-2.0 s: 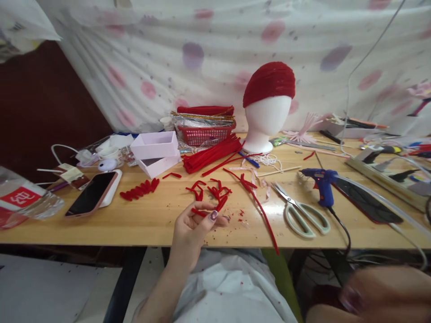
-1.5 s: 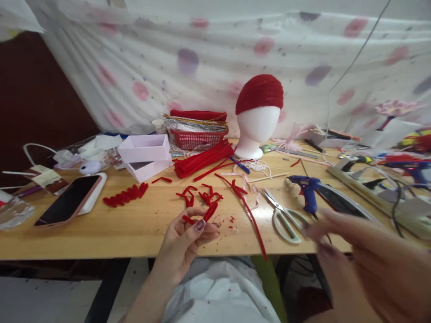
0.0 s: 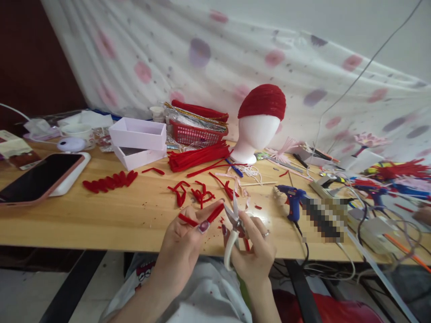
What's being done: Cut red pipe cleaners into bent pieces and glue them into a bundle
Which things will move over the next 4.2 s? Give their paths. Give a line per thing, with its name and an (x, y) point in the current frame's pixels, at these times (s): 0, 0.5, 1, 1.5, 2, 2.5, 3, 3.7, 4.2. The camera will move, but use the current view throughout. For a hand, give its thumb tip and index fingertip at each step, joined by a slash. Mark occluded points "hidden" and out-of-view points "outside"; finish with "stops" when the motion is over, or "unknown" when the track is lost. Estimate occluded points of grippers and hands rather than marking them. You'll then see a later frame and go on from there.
white-handled scissors: (234, 230) (232, 230) (235, 231) (234, 235) (235, 235) (261, 231) (237, 234) (237, 233) (249, 232)
left hand: (211, 221)/(193, 232) (213, 224)/(196, 233) (211, 223)/(197, 231) (210, 225)/(197, 229) (211, 224)/(197, 230) (205, 226)/(202, 229) (200, 230)/(212, 233) (202, 233)/(215, 237) (201, 231)/(212, 235)
right hand: (230, 230)/(235, 209) (228, 230)/(232, 211) (230, 231)/(233, 214) (226, 237)/(229, 216) (226, 236)/(228, 218) (246, 228)/(245, 214) (233, 235)/(232, 216) (232, 235)/(230, 217) (242, 229)/(244, 217)

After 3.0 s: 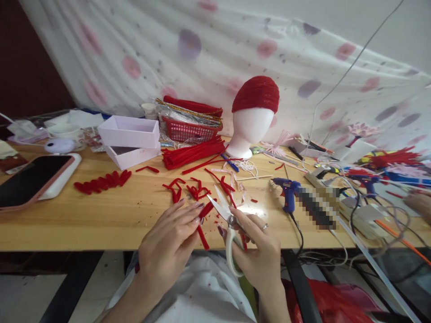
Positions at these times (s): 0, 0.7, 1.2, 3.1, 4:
white-handled scissors: (232, 228) (232, 227) (244, 225) hidden (236, 225)
folded red pipe cleaner petal: (206, 210) (207, 212) (208, 211) hidden (217, 220)
short bent red pipe cleaner piece: (147, 168) (147, 168) (147, 168) (166, 161) (210, 206)
left hand: (195, 226)/(205, 227) (196, 228)/(209, 231) (196, 227)/(206, 230) (160, 167)/(165, 169) (211, 208)/(206, 210)
right hand: (229, 228)/(227, 210) (228, 228)/(225, 212) (237, 223)/(239, 211) unknown

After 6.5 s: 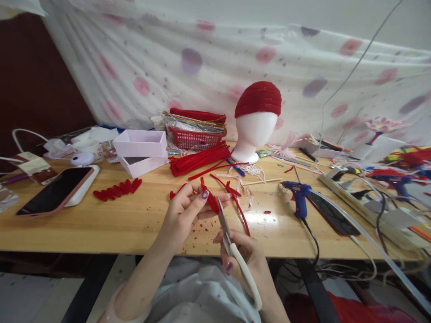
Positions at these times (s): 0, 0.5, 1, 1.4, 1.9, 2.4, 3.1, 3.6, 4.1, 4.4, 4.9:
left hand: (211, 190)/(208, 196) (211, 192)/(208, 196) (210, 192)/(207, 198) (209, 192)/(206, 197) (210, 191)/(206, 195) (220, 190)/(214, 195) (220, 189)/(215, 193) (221, 188)/(215, 192) (220, 188)/(214, 192) stops
right hand: (223, 261)/(214, 249) (223, 261)/(213, 247) (218, 259)/(214, 247) (220, 262)/(211, 243) (221, 258)/(213, 246) (227, 272)/(215, 250) (230, 264)/(216, 251) (228, 261)/(217, 249) (222, 259)/(217, 250) (229, 263)/(216, 247) (228, 259)/(220, 248)

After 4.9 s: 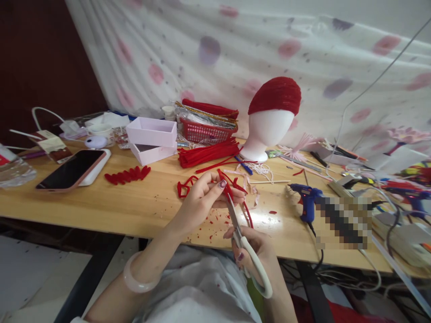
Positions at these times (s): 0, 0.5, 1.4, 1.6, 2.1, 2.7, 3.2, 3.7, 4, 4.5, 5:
folded red pipe cleaner petal: (228, 192) (228, 192) (221, 188) (224, 191) (222, 193) (222, 194) (221, 194) (218, 185) (225, 187) (235, 195) (236, 195)
left hand: (230, 180)/(224, 186) (231, 181)/(225, 187) (225, 178)/(218, 183) (229, 181)/(221, 186) (227, 184)/(220, 188) (226, 185)/(219, 188) (227, 185)/(220, 189) (216, 177)/(215, 180) (223, 177)/(218, 181) (235, 184)/(227, 188) (237, 185)/(227, 191)
right hand: (234, 252)/(224, 241) (232, 250)/(225, 242) (231, 257)/(222, 244) (234, 258)/(223, 247) (231, 252)/(221, 247) (231, 252)/(222, 244) (228, 252)/(223, 244) (232, 268)/(224, 244) (241, 252)/(228, 236) stops

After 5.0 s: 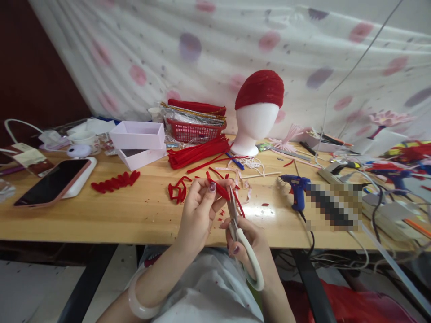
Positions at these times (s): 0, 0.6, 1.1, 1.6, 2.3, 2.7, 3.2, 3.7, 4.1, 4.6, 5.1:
white-handled scissors: (239, 233) (242, 233) (279, 222) (278, 209) (276, 215) (276, 215) (276, 215) (276, 215) (276, 215) (275, 215) (278, 206)
folded red pipe cleaner petal: (222, 192) (222, 192) (201, 181) (201, 201) (225, 207) (215, 205) (183, 197) (161, 189) (160, 189) (163, 199) (180, 205)
left hand: (222, 182)/(214, 188) (222, 182)/(216, 186) (194, 174)/(192, 173) (187, 185)/(184, 183) (219, 203)/(220, 203) (218, 202)/(218, 205) (169, 183)/(176, 191) (142, 178)/(147, 182) (143, 180)/(147, 188) (162, 188)/(156, 192) (181, 197)/(176, 194)
right hand: (230, 246)/(221, 232) (240, 252)/(225, 230) (279, 220)/(273, 214) (277, 210)/(276, 205) (229, 196)/(215, 208) (217, 207)/(219, 225) (205, 205)/(207, 226) (184, 194)/(184, 183) (200, 199)/(199, 202) (280, 220)/(277, 215) (281, 214)/(279, 213)

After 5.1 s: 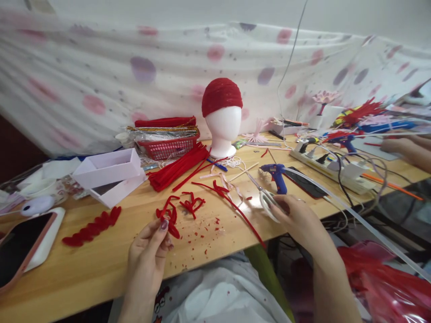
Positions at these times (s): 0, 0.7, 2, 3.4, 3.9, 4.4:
white-handled scissors: (265, 197) (233, 242) (234, 248) (256, 204) (248, 196) (237, 186)
folded red pipe cleaner petal: (172, 230) (193, 200) (192, 207) (113, 215) stops
short bent red pipe cleaner piece: hidden hidden hidden (141, 218) (142, 214) (159, 189)
left hand: (170, 223)/(164, 220) (184, 194)/(186, 193) (182, 200)/(182, 201) (122, 220)/(125, 221) (139, 219)/(144, 220) (153, 199)/(160, 195)
right hand: (269, 204)/(268, 203) (249, 252)/(216, 245) (225, 267)/(211, 246) (256, 203)/(259, 197) unknown

